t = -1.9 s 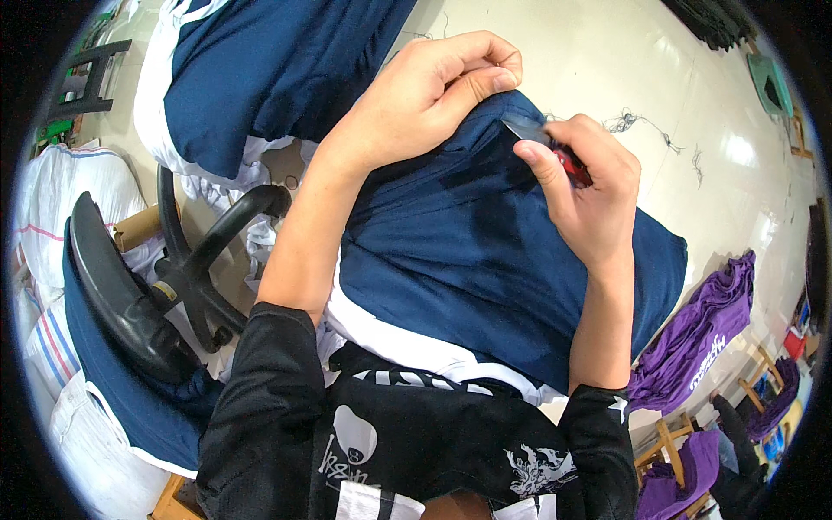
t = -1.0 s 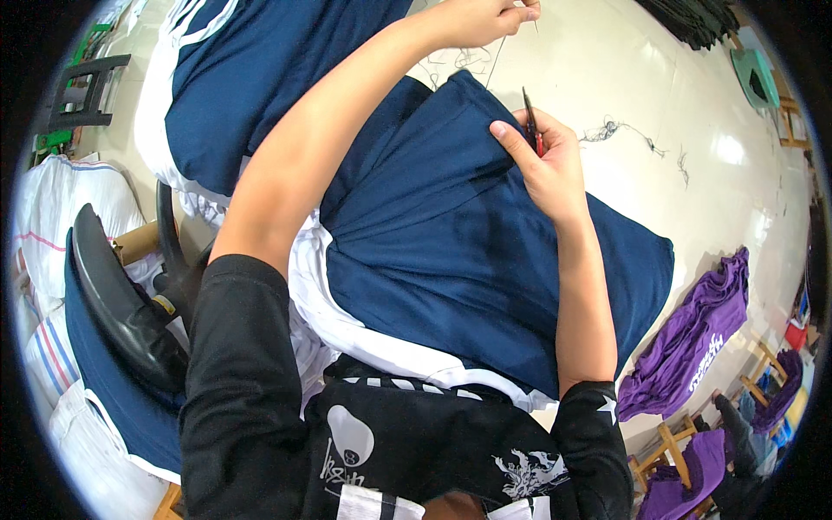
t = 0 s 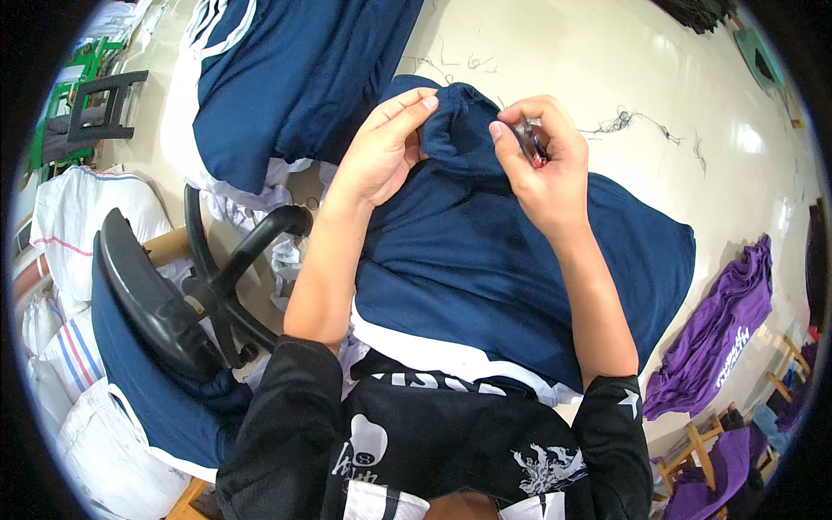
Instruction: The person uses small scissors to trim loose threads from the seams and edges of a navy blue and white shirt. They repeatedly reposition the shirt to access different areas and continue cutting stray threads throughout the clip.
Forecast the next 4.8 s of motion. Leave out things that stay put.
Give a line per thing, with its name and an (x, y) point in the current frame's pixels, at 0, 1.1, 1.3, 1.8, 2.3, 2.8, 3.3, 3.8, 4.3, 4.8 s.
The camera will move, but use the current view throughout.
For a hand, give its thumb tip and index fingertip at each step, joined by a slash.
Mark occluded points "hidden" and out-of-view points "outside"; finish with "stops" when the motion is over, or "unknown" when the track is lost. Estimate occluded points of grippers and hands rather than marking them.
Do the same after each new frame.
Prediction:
small red-handled thread snips: (529, 143) (548, 143) (536, 134) (583, 117) (566, 142) (527, 173) (529, 177) (531, 174) (518, 152) (556, 107)
navy blue and white shirt: (468, 253) (472, 256) (474, 259) stops
left hand: (435, 98)/(452, 101) (461, 121)/(472, 113) (466, 124)/(477, 118) (494, 165)/(501, 149) (482, 133)/(485, 134) (485, 135)/(490, 132) (490, 143)/(496, 140) (487, 137)/(490, 137) (487, 124)/(487, 121) (497, 148)/(502, 153)
right hand: (491, 134)/(497, 112) (481, 154)/(496, 111) (483, 144)/(489, 128) (523, 111)/(519, 110) (547, 155)/(553, 143) (500, 182)/(517, 169) (499, 186)/(515, 177) (509, 183)/(519, 177) (478, 155)/(483, 144) (519, 104)/(512, 107)

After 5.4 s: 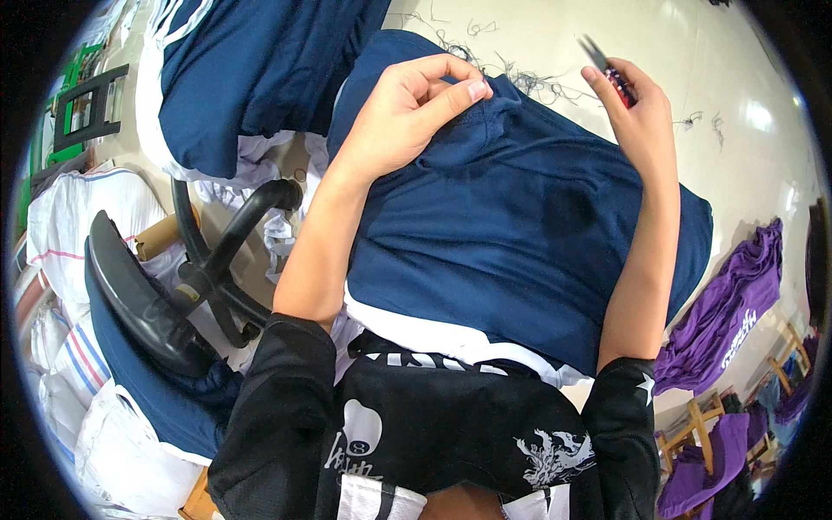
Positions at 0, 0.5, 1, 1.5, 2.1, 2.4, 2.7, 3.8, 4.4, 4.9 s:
small red-handled thread snips: (612, 75) (524, 125) (523, 129) (519, 116) (658, 88) (612, 80) (498, 114) hidden (652, 242) (675, 265)
navy blue and white shirt: (487, 237) (482, 237) (483, 236) (483, 234) (497, 227) (499, 222) (492, 223) (538, 241) (553, 263) (567, 285)
left hand: (476, 90)/(481, 95) (472, 86)/(478, 87) (479, 88)/(483, 90) (482, 86)/(487, 84) (455, 86)/(467, 68) (421, 81)/(421, 53) (402, 72)/(404, 48) (375, 57)/(373, 37) (631, 212)/(632, 193) (669, 227)/(679, 221)
right hand: (586, 71)/(601, 74) (499, 134)/(514, 127) (494, 134)/(505, 125) (504, 127)/(509, 123) (635, 76)/(636, 81) (585, 78)/(587, 72) (477, 124)/(482, 108) (691, 196)/(685, 181) (655, 246)/(666, 232) (666, 250)/(677, 247)

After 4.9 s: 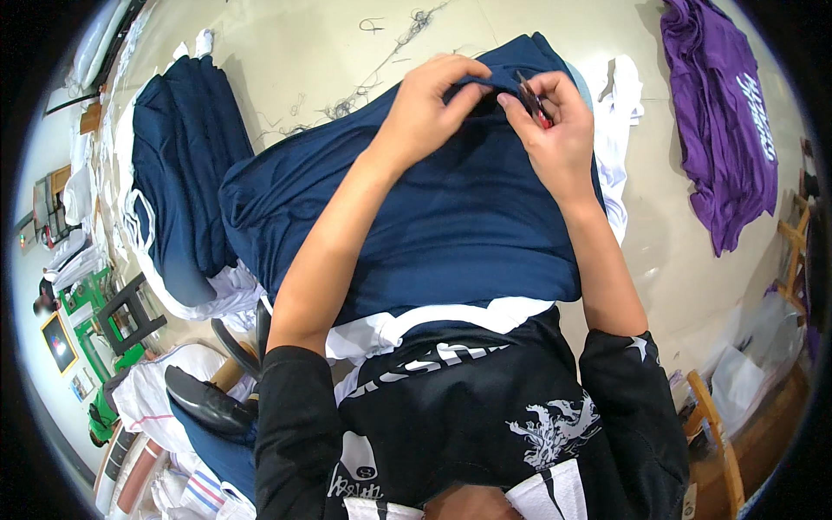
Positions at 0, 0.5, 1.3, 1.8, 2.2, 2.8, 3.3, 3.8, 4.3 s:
small red-handled thread snips: (534, 104) (576, 87) (574, 82) (547, 121) (528, 120) (531, 126) (526, 121) (538, 105) (561, 96)
navy blue and white shirt: (432, 221) (439, 218) (433, 218) (429, 223) (429, 225) (430, 225) (429, 225) (430, 217) (395, 221)
left hand: (479, 85)/(484, 70) (475, 64)/(489, 76) (460, 55)/(469, 66) (490, 62)/(487, 59) (503, 70)/(499, 68) (508, 69)/(507, 69) (507, 70)/(505, 73) (425, 10)/(434, 7) (198, 148)/(201, 143)
right hand: (504, 103)/(514, 89) (544, 85)/(532, 86) (546, 84)/(536, 88) (524, 124)/(539, 112) (504, 128)/(529, 124) (505, 123)/(522, 128) (502, 124)/(516, 133) (499, 100)/(516, 86) (520, 93)/(529, 77)

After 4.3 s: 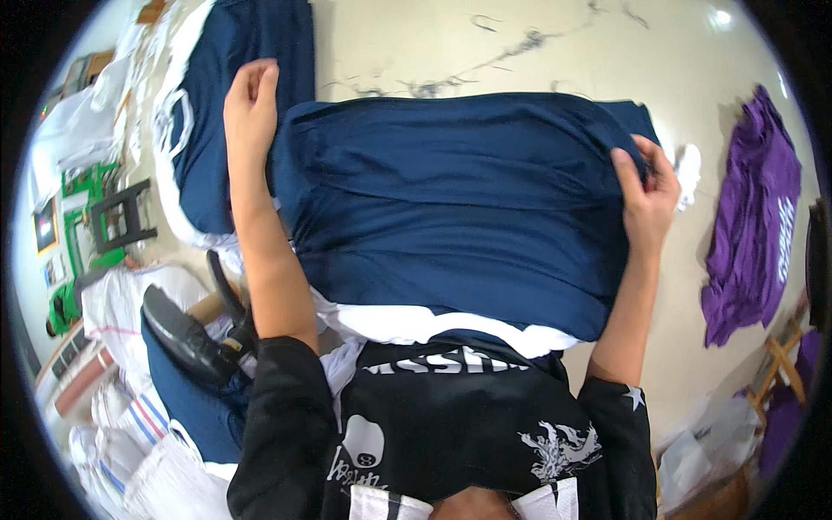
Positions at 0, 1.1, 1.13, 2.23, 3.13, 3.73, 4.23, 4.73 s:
small red-handled thread snips: (646, 169) (655, 173) (655, 174) (604, 79) (563, 77) (660, 159) (699, 159) (673, 324)
navy blue and white shirt: (449, 218) (483, 228) (483, 228) (489, 213) (480, 219) (447, 225) (455, 220) (483, 272)
left hand: (277, 69)/(279, 65) (549, 80)/(546, 77) (545, 76)/(542, 73) (551, 45)/(552, 47) (536, 40)/(535, 40) (249, 112)/(257, 123) (258, 151)/(251, 141) (251, 300)/(269, 300)
right hand: (615, 152)/(625, 141) (639, 154)/(643, 151) (638, 156)/(643, 153) (582, 77)/(615, 91) (544, 80)/(571, 89) (642, 155)/(657, 153) (685, 154)/(694, 150) (664, 335)/(663, 321)

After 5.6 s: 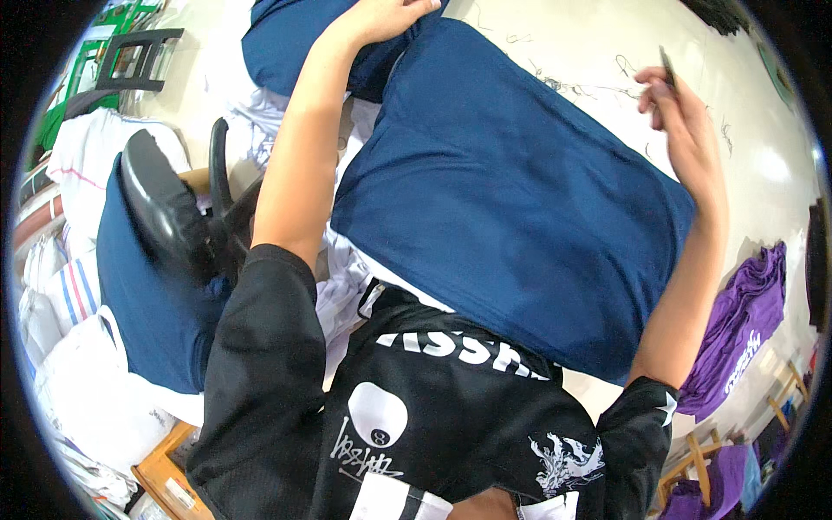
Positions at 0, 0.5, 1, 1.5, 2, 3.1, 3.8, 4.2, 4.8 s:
small red-handled thread snips: (670, 75) (583, 70) (569, 25) (613, 59) (610, 60) (572, 105) stops
navy blue and white shirt: (514, 143) (509, 106) (508, 91) (531, 129) (533, 127) (522, 137) (521, 130) stops
left hand: outside (463, 16)/(460, 24) outside/(493, 2) (519, 65)/(533, 52) (507, 35)/(521, 34) (511, 54)/(512, 25) (512, 47)/(510, 15) stops
right hand: (655, 86)/(636, 79) (572, 69)/(567, 71) (527, 22)/(527, 25) (572, 57)/(572, 62) (569, 58)/(570, 63) (545, 110)/(574, 102) (542, 110)/(570, 102) stops

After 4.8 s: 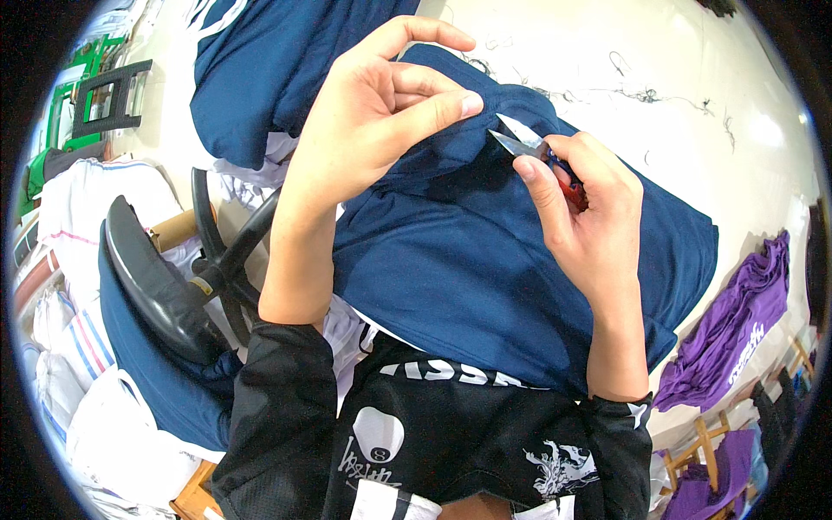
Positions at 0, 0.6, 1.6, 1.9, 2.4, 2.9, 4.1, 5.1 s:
small red-handled thread snips: (546, 156) (542, 156) (542, 152) (534, 153) (575, 162) (568, 114) (598, 88) (581, 135)
navy blue and white shirt: (494, 192) (492, 195) (492, 194) (491, 197) (497, 187) (504, 184) (523, 172) (522, 175)
left hand: (472, 102)/(468, 47) (475, 107)/(471, 52) (486, 97)/(490, 94) (491, 110)/(490, 105) (487, 93)/(487, 86) (494, 81)/(491, 77) (525, 91)/(540, 84) (526, 77)/(531, 71)
right hand: (513, 168)/(545, 153) (511, 168)/(542, 150) (509, 163)/(540, 146) (506, 169)/(535, 150) (522, 162)/(543, 153) (524, 112)/(525, 108) (564, 89)/(553, 92) (552, 143)/(571, 125)

